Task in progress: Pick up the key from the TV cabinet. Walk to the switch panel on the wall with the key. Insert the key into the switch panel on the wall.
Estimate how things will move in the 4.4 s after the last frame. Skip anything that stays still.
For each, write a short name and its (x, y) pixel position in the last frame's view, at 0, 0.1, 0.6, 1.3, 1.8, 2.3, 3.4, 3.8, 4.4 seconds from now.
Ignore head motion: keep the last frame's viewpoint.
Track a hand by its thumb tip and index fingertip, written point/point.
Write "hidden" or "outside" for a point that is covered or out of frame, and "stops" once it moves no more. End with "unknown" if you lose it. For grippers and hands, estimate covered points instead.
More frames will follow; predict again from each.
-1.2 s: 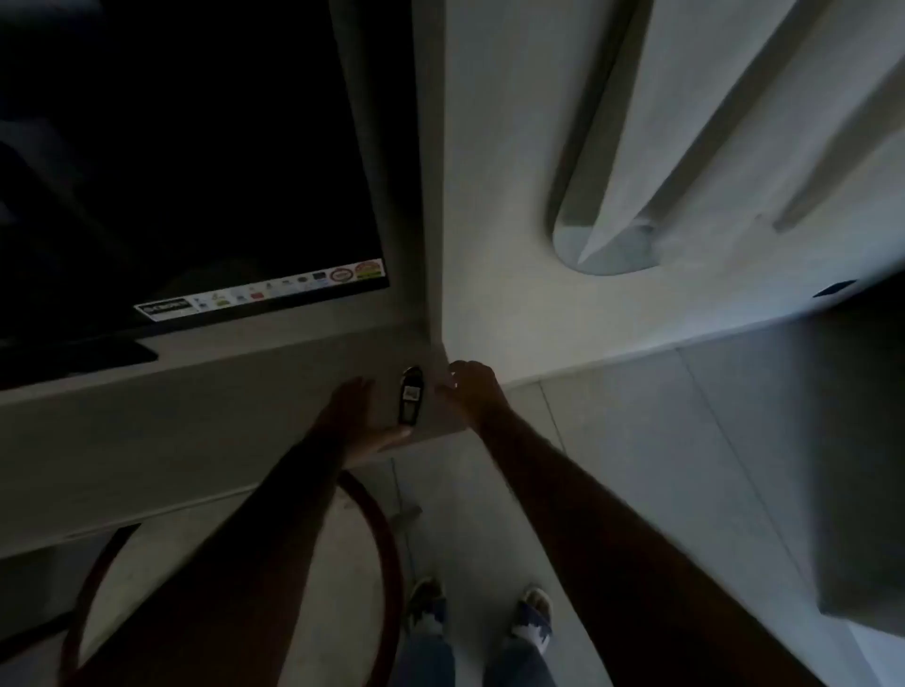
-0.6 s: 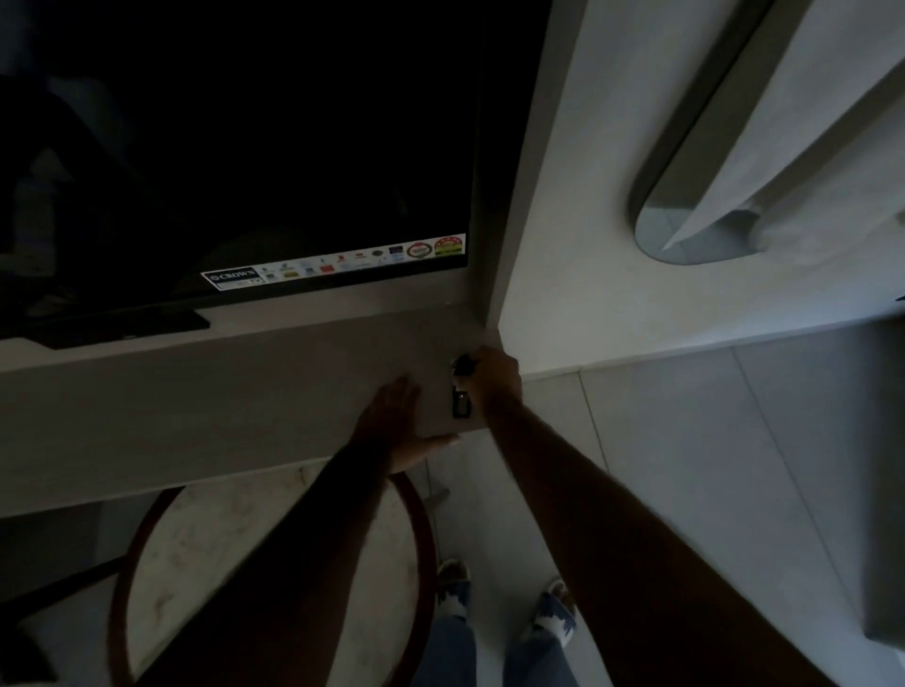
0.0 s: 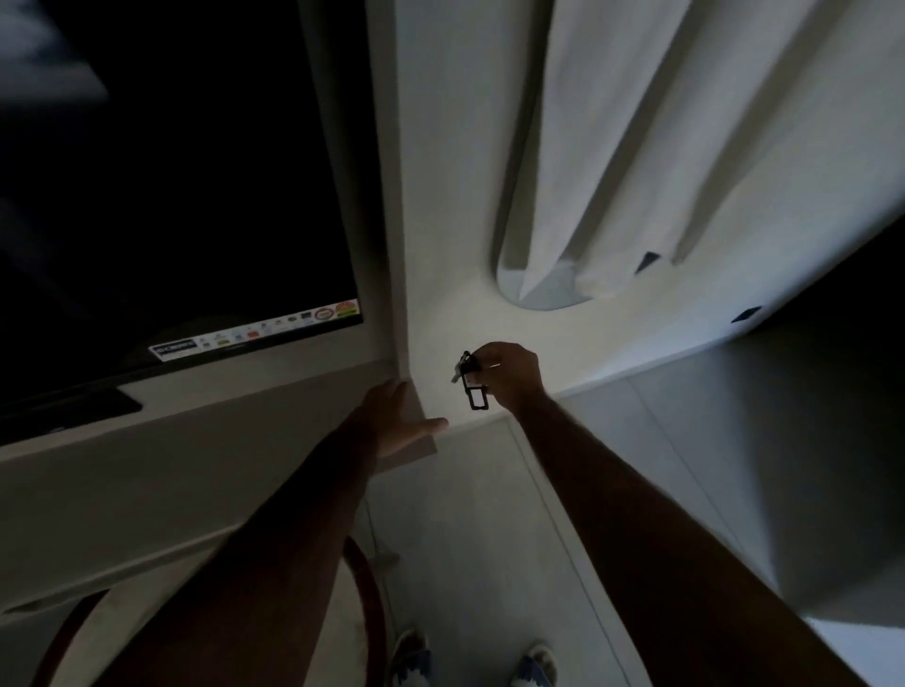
keys with black rectangular keychain: (472, 380) (507, 365) (764, 283) outside outside outside outside outside outside
left hand: (447, 423)/(405, 380) (476, 410)/(435, 362) (670, 347)/(618, 274) outside outside outside outside outside outside
right hand: (470, 390)/(460, 371) (504, 375)/(498, 358) (747, 291)/(760, 274) outside outside outside outside outside outside

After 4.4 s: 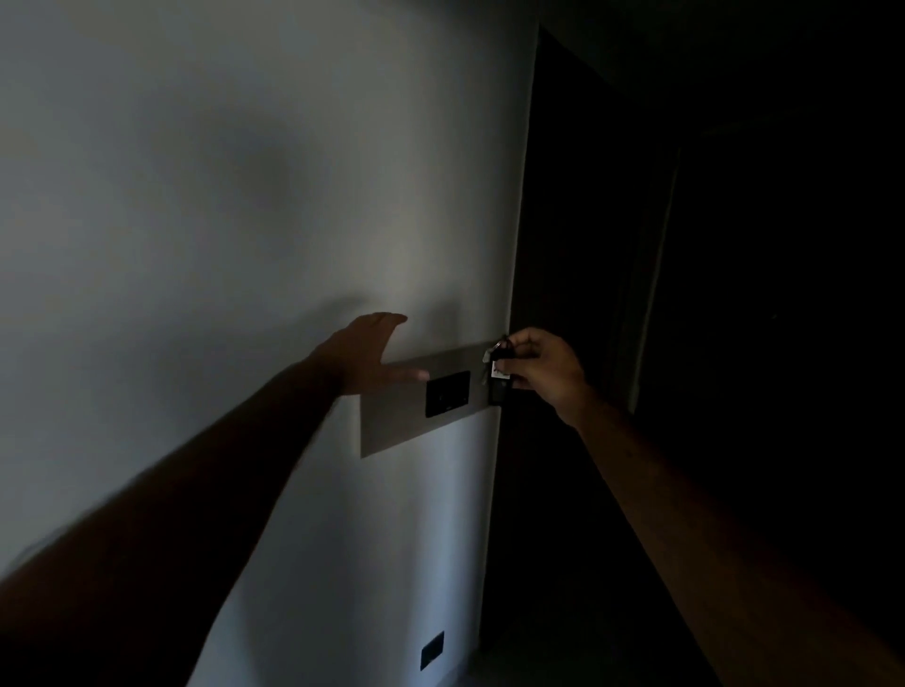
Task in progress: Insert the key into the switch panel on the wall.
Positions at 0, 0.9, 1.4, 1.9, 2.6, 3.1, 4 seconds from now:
keys with black rectangular keychain: (499, 370) (508, 336) (488, 315) (467, 323) (464, 361) (462, 371) (459, 376)
left hand: (424, 376)/(402, 314) (463, 339)/(432, 298) (456, 319)/(430, 280) (451, 319)/(423, 283) (447, 339)/(414, 292) stops
right hand: (500, 369)/(505, 350) (511, 333)/(513, 322) (487, 314)/(490, 301) (468, 323)/(467, 310) (462, 364)/(468, 350) (463, 374)/(462, 358) (462, 369)/(455, 359)

